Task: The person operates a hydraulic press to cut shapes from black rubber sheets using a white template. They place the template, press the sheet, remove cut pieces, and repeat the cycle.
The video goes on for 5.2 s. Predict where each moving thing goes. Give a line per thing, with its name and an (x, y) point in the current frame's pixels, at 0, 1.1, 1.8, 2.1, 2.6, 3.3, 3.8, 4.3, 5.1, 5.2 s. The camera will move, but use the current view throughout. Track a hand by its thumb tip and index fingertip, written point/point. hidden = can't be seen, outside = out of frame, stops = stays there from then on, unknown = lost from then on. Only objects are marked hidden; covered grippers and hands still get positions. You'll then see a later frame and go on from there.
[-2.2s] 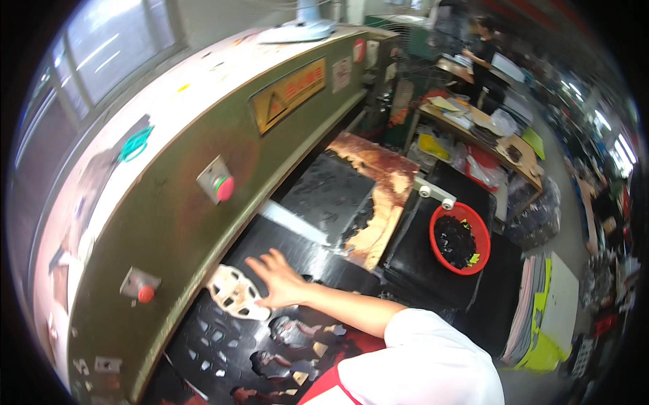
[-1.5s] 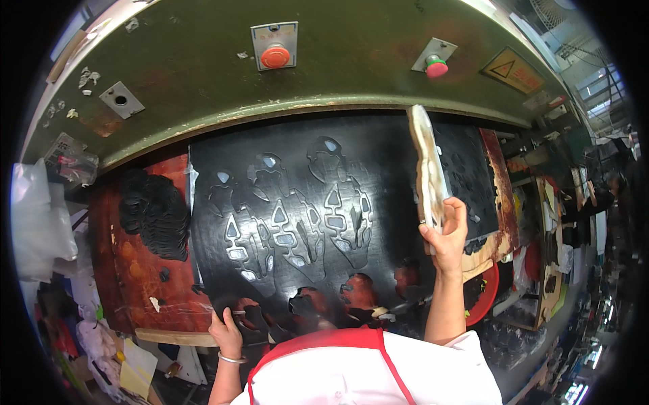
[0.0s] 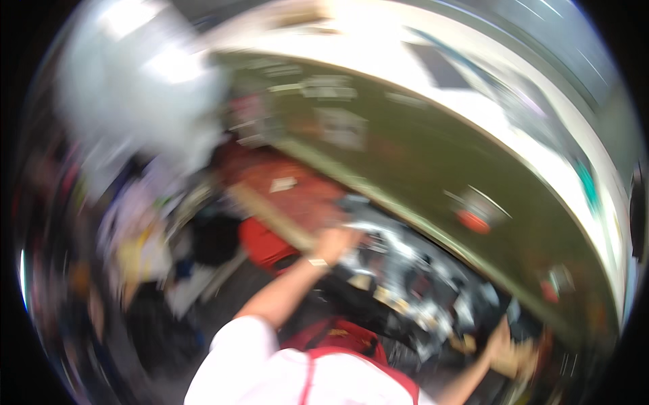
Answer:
white sole-shaped cutting template: hidden (461, 345) outside outside outside stops
black rubber sheet: (416, 278) (394, 299) (400, 304) stops
bunch of black rubber cutouts: hidden hidden hidden hidden hidden hidden (391, 360) (445, 227) (340, 371) (340, 372)
reddish wooden sliding press board: (284, 197) (233, 257) (235, 234) stops
left hand: (356, 237)/(352, 236) (335, 306)/(329, 292) (384, 392)/(408, 389) (410, 392)/(421, 391) (432, 365)/(431, 367) (364, 390)/(381, 389) (390, 353)/(391, 353) (456, 197)/(462, 208) (353, 356)/(358, 361) (354, 357)/(358, 360)
right hand: (510, 318)/(518, 323) (447, 356)/(462, 342) outside outside (410, 385)/(402, 389) (378, 378)/(405, 356) (374, 369)/(375, 369) (389, 375)/(376, 372) (356, 373)/(357, 376) (352, 370)/(352, 373)

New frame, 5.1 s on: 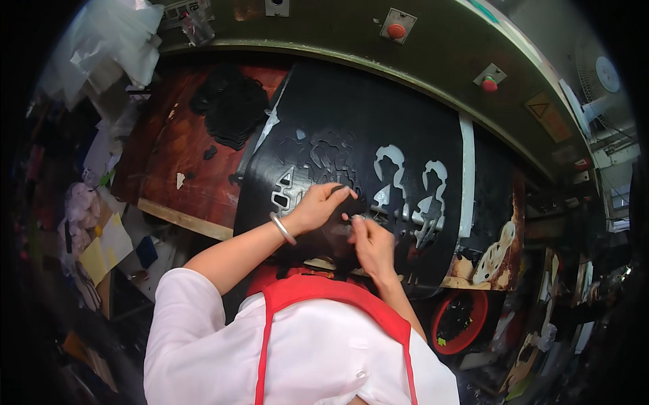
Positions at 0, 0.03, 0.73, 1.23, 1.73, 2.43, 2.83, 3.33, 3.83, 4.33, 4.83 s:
white sole-shaped cutting template: (496, 254) (496, 254) (496, 254) (496, 254) (496, 254) (496, 254) (496, 254) (496, 254) (496, 254) (498, 240) (500, 225)
black rubber sheet: (360, 167) (360, 167) (360, 167) (360, 167) (360, 167) (360, 167) (360, 167) (360, 167) (368, 152) (372, 156) (374, 151)
bunch of black rubber cutouts: (343, 208) (344, 209) (282, 1) (309, 228) (297, 204) (200, 34) (195, 50) (248, 120) (239, 115) stops
left hand: (347, 190)/(354, 200) (348, 191)/(354, 200) outside (296, 250)/(305, 235) (302, 185)/(310, 189) outside (185, 16)/(187, 20) (269, 121)/(268, 108) (304, 178)/(297, 152) (312, 144)/(302, 123) (310, 148)/(302, 126)
right hand: (358, 222)/(361, 228) (353, 220)/(354, 227) (333, 224)/(339, 221) (311, 231)/(306, 214) (296, 205)/(307, 219) (311, 248)/(320, 242) (351, 251)/(347, 238) (390, 243)/(388, 235) (463, 214)/(476, 206) (483, 261)/(499, 258) (481, 256)/(500, 244)

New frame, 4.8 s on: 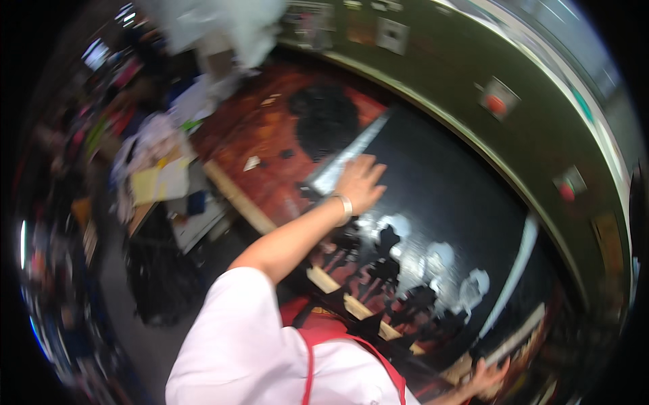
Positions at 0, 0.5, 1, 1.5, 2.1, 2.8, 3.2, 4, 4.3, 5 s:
white sole-shaped cutting template: (515, 339) (425, 182) (404, 165) (421, 146) hidden hidden hidden hidden hidden hidden
black rubber sheet: (436, 218) (438, 216) (438, 216) (447, 187) (451, 162) (352, 151) hidden hidden hidden hidden
reddish wooden sliding press board: (264, 137) (264, 137) (264, 137) (303, 117) (314, 111) (310, 96) (310, 96) hidden hidden hidden
clear plastic water bottle: hidden hidden hidden hidden hidden (171, 119) (171, 119) (191, 107) (159, 99) (135, 323)
left hand: (379, 190)/(380, 167) (355, 182)/(368, 162) (362, 179)/(373, 157) (342, 152)/(343, 153) (373, 158)/(363, 160) (258, 290)/(256, 286) (274, 307)/(275, 309) (226, 266)/(234, 270) (221, 272)/(228, 275) (138, 335)/(138, 334)
right hand: (481, 360)/(506, 357) (400, 221)/(439, 195) (386, 187)/(424, 164) (559, 206)/(577, 224) (550, 217)/(567, 231) (291, 105)/(292, 103) (184, 113)/(185, 112) (191, 109)/(203, 106) (163, 110)/(169, 103) (143, 307)/(134, 318)

